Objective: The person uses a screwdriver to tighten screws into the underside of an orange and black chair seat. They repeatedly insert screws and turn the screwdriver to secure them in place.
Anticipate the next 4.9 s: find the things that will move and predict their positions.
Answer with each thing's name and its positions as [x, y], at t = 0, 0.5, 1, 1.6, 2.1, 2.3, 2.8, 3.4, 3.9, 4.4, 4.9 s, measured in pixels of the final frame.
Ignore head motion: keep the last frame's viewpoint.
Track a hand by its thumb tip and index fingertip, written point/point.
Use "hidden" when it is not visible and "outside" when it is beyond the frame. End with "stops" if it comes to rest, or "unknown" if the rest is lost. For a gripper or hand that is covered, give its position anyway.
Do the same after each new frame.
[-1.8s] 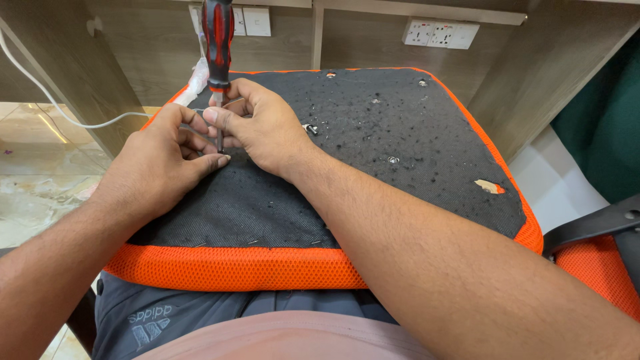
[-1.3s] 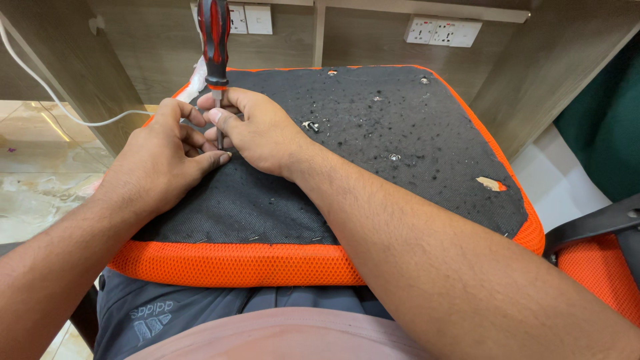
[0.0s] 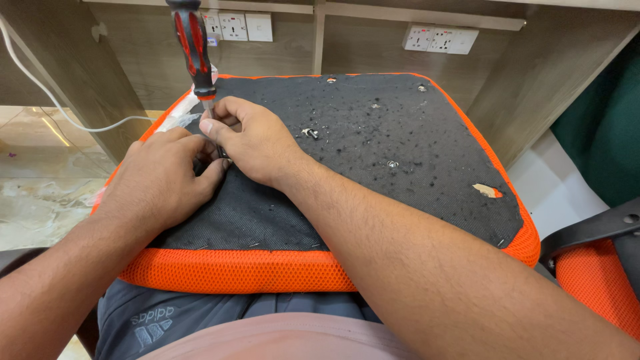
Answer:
red and black screwdriver: [203, 80] [215, 78] [212, 81] [213, 81] [200, 87] [212, 86] [213, 84] [213, 86] [230, 81] [331, 49] [400, 75]
left hand: [222, 168]/[210, 162] [225, 165]/[209, 159] [223, 166]/[206, 160] [224, 168]/[208, 161] [223, 167]/[208, 160] [222, 168]/[209, 159] [222, 168]/[207, 160] [221, 168]/[206, 162] [223, 168]/[210, 162] [221, 169]/[221, 160] [309, 141]/[300, 121]
right hand: [206, 123]/[206, 127] [210, 127]/[208, 118] [208, 127]/[206, 129] [209, 124]/[214, 126] [202, 126]/[202, 129] [211, 129]/[221, 130] [205, 131]/[204, 131] [213, 127]/[214, 131] [222, 126]/[225, 128] [304, 67]/[300, 70] [385, 73]/[374, 83]

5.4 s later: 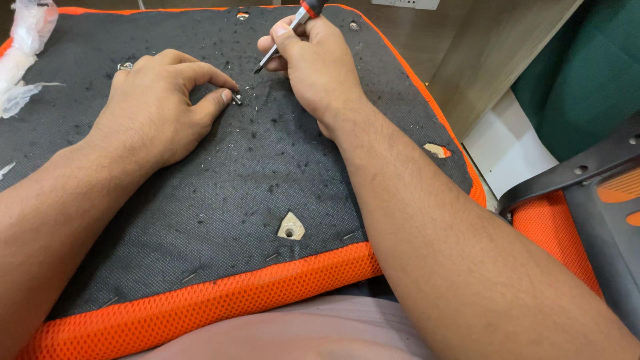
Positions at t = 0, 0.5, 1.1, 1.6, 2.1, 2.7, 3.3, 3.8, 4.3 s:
red and black screwdriver: [308, 10] [277, 6] outside [230, 31] [220, 68] [200, 52] stops
orange and black chair seat: [250, 140] [250, 140] [250, 140] [250, 140] [250, 140] [250, 140] [242, 136] [239, 140] [232, 143]
black screw: [235, 97] [229, 96] [216, 92] [198, 88] [198, 78] [206, 83] [216, 78] [200, 55] [176, 43]
left hand: [227, 98]/[228, 94] [238, 111]/[216, 91] [216, 103]/[206, 90] [194, 92]/[181, 93] [201, 85]/[196, 68] [194, 93]/[195, 76] [64, 88]/outside [49, 83]/[7, 43] [130, 76]/[101, 48]
right hand: [280, 26]/[271, 34] [250, 35]/[243, 43] [269, 26]/[258, 23] [251, 60]/[260, 37] [235, 95]/[246, 66] [208, 92]/[214, 88] [218, 88]/[220, 87] [209, 69]/[213, 64] [183, 57]/[182, 53]

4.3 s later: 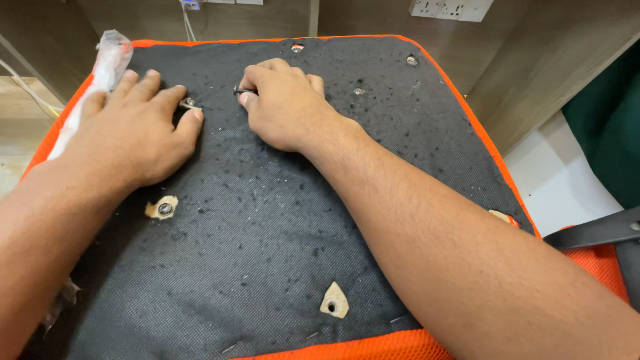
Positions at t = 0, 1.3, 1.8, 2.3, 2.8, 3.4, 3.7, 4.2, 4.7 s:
red and black screwdriver: [259, 88] [259, 88] [259, 88] [259, 88] [259, 88] [325, 172] [304, 88] stops
black screw: [241, 91] [225, 66] [216, 64] [236, 77] [250, 101] [278, 77] [202, 82] [206, 73] [208, 74]
long silver screw: [190, 106] [190, 106] [201, 106] [201, 110] [201, 108] hidden hidden hidden [186, 128]
left hand: [194, 115]/[171, 85] [229, 123]/[222, 107] [217, 118]/[212, 107] [210, 114]/[200, 110] [209, 110]/[197, 104] [200, 107]/[198, 105] [195, 102]/[192, 89] [196, 108]/[190, 101] [188, 109]/[183, 105]
right hand: [245, 100]/[244, 92] [244, 96]/[247, 96] [237, 94]/[241, 92] [241, 102]/[245, 104] [247, 111]/[252, 113] [280, 83]/[283, 81] [212, 100]/[211, 97] [216, 107]/[205, 99] [194, 121]/[202, 110]

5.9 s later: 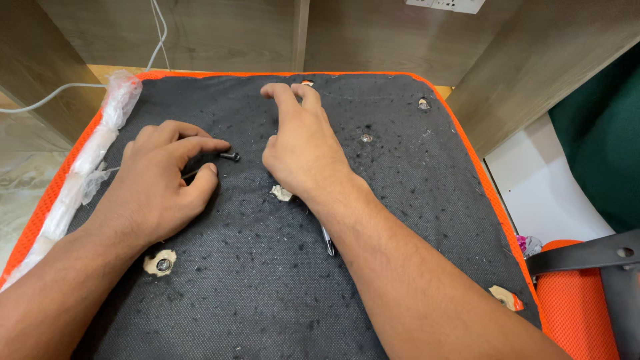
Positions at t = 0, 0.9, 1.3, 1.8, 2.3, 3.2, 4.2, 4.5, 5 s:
red and black screwdriver: [325, 232] [270, 122] [258, 92] [308, 80] [265, 60] [156, 73] [159, 71] [164, 66] [154, 70]
long silver screw: [190, 174] hidden hidden hidden [204, 184] stops
left hand: [210, 171]/[221, 151] [273, 171]/[262, 189] [245, 146]/[252, 159] [259, 178]/[253, 172] [227, 148]/[232, 152] [186, 144]/[175, 141] [188, 143]/[177, 143] [191, 145]/[177, 146] [184, 136]/[178, 130]
right hand: [280, 144]/[270, 93] [273, 82]/[304, 58] [238, 91]/[242, 73] [293, 61]/[295, 58] [235, 105]/[225, 82] [174, 116]/[163, 103] [168, 106]/[169, 87] [174, 103]/[171, 97] [174, 104]/[166, 95]

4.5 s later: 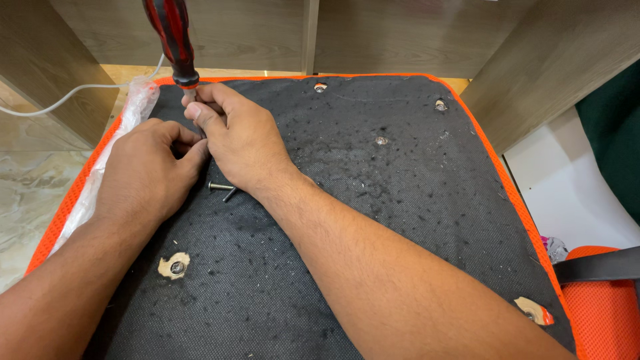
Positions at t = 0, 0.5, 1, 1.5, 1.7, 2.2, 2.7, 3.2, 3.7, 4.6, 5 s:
left hand: [208, 148]/[195, 149] [201, 139]/[196, 133] [198, 126]/[201, 136] [203, 131]/[196, 130] [199, 131]/[193, 141] [204, 129]/[194, 137] [203, 127]/[188, 134] [208, 128]/[193, 132] [209, 128]/[196, 129] [210, 134]/[197, 139] [208, 141]/[197, 140]

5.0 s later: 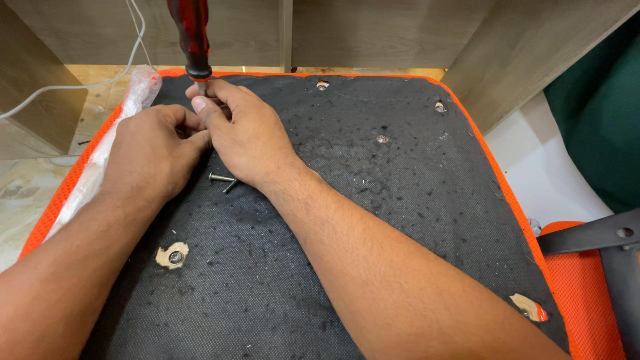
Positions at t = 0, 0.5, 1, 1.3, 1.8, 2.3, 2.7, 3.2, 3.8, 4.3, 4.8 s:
red and black screwdriver: [197, 63] [192, 64] [193, 66] [192, 66] [193, 71] [195, 70] [203, 68] [204, 70] [217, 70] [235, 63] [253, 69]
right hand: [197, 101]/[192, 94] [195, 104]/[189, 90] [195, 102]/[189, 91] [195, 103]/[187, 93] [195, 107]/[191, 96] [196, 107]/[190, 94] [199, 104]/[194, 97] [196, 104]/[195, 99] [202, 102]/[203, 98] [213, 96]/[212, 100] [228, 94]/[223, 100]

